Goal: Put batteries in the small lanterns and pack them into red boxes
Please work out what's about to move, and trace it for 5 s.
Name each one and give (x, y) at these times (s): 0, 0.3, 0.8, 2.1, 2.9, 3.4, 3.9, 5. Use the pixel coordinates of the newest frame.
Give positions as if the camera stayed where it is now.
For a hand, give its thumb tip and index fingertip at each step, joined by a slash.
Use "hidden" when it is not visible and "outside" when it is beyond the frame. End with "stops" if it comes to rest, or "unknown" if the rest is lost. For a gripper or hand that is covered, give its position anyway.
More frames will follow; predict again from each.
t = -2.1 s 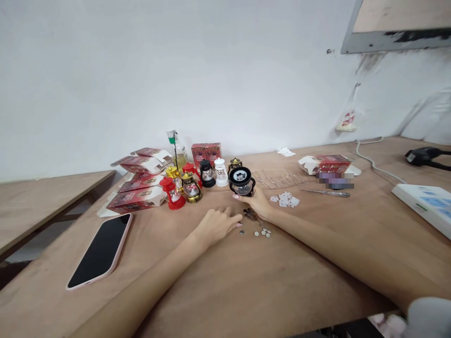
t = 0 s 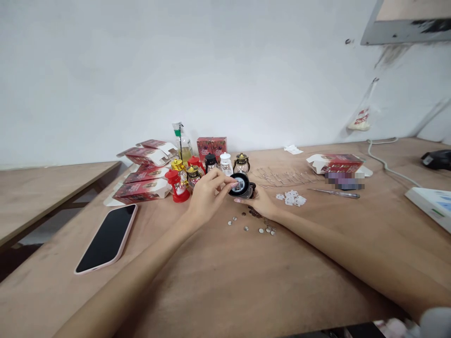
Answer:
small black lantern: (242, 186) (242, 186) (242, 185) (238, 197) (242, 209) (210, 193) hidden (226, 198)
left hand: (236, 183)/(237, 184) (236, 184)/(236, 185) (236, 183)/(236, 186) (238, 201)/(232, 192) (243, 249)/(258, 194) (213, 185)/(207, 183) unknown

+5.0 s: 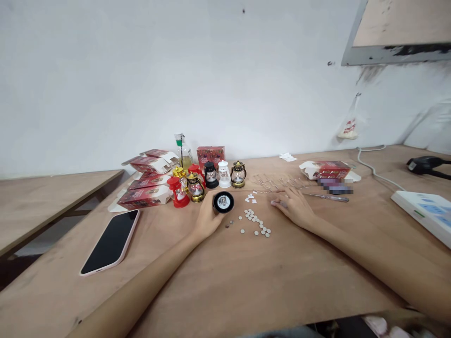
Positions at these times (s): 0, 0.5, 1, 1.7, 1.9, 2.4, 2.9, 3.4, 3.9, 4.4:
small black lantern: (223, 203) (224, 204) (224, 205) (225, 204) (225, 205) (227, 209) (229, 215) stops
white plastic battery cover: hidden hidden hidden (274, 199) (265, 201) (231, 216) stops
left hand: (227, 207)/(225, 195) (226, 209)/(226, 195) (226, 209)/(226, 196) (229, 209)/(227, 197) (229, 209)/(227, 197) (233, 215)/(231, 200) (236, 221)/(236, 207) stops
right hand: (274, 202)/(276, 203) (270, 205)/(273, 199) (275, 200)/(275, 200) (282, 199)/(269, 198) (271, 207)/(260, 200) (233, 223)/(230, 218) (234, 220)/(232, 220) stops

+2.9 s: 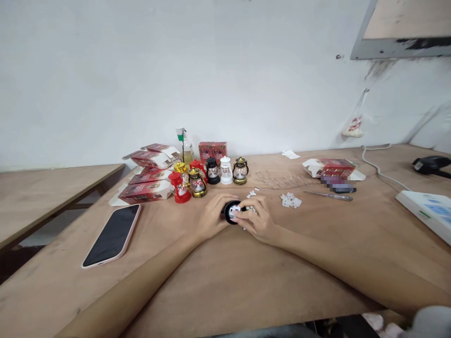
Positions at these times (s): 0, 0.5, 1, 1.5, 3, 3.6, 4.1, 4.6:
left hand: (238, 217)/(238, 203) (237, 216)/(237, 202) (238, 216)/(237, 202) (237, 215)/(237, 202) (237, 215)/(237, 200) (237, 215)/(237, 202) (231, 213)/(238, 202) (234, 213)/(230, 189)
right hand: (236, 217)/(235, 216) (237, 217)/(235, 217) (238, 215)/(234, 219) (238, 216)/(234, 218) (236, 215)/(243, 199) (235, 215)/(239, 203) (235, 217)/(243, 209) (232, 221)/(237, 205)

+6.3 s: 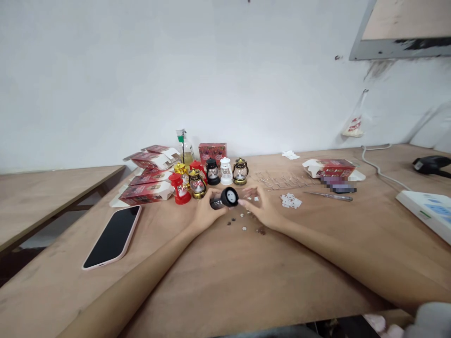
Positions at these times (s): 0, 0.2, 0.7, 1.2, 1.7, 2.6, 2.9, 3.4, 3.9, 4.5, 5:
small black lantern: (225, 199) (221, 197) (222, 198) (224, 200) (225, 202) (227, 205) (230, 209) stops
small white plastic tab: hidden hidden hidden (253, 194) (252, 199) (254, 193) (243, 202) (241, 207) stops
left hand: (230, 208)/(222, 195) (229, 204)/(219, 195) (229, 206)/(221, 194) (229, 209)/(223, 195) (231, 211)/(225, 195) (229, 213)/(226, 198) (230, 218)/(229, 201) stops
right hand: (241, 201)/(245, 192) (258, 183)/(261, 186) (251, 197)/(254, 193) (253, 196)/(254, 193) (250, 200)/(251, 199) (259, 193)/(252, 194) (256, 204)/(243, 204) (247, 209)/(244, 210) (248, 211)/(242, 215) (247, 209)/(243, 211) (247, 211)/(243, 211)

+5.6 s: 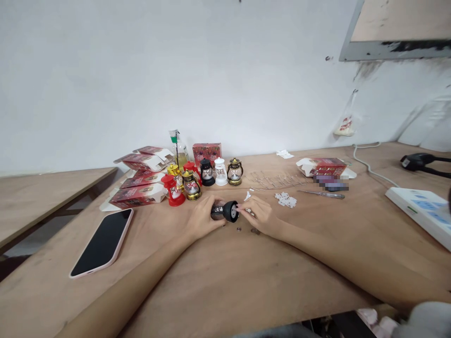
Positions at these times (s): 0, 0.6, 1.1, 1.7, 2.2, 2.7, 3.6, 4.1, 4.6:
small black lantern: (225, 211) (225, 212) (226, 213) (225, 215) (224, 209) (222, 211) (218, 204) (210, 194) (214, 198)
thin wire lantern handle: hidden hidden hidden hidden hidden hidden (263, 172) (261, 183) (254, 195)
left hand: (223, 219)/(223, 203) (225, 219)/(224, 204) (225, 219)/(224, 205) (227, 219)/(223, 205) (224, 213)/(220, 195) (225, 214)/(222, 196) (223, 209)/(217, 194) (210, 193)/(201, 187) (211, 192)/(204, 192)
right hand: (241, 210)/(238, 212) (238, 211)/(239, 213) (237, 213)/(238, 214) (236, 213)/(239, 215) (252, 187)/(252, 192) (262, 183)/(262, 179) (259, 165)/(263, 170) (262, 179)/(263, 183) (251, 206)/(253, 195)

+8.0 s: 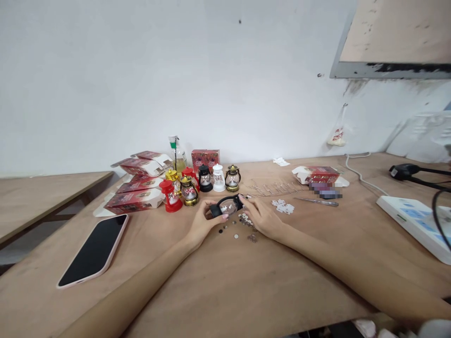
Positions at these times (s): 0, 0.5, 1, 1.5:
thin wire lantern handle: (240, 206) (234, 201) (238, 210) (231, 209)
left hand: (228, 217)/(218, 206) (218, 206)/(212, 202) (233, 224)/(224, 208) (229, 219)/(223, 207)
right hand: (247, 211)/(237, 198) (245, 222)/(232, 212) (247, 215)/(245, 200) (246, 223)/(248, 197)

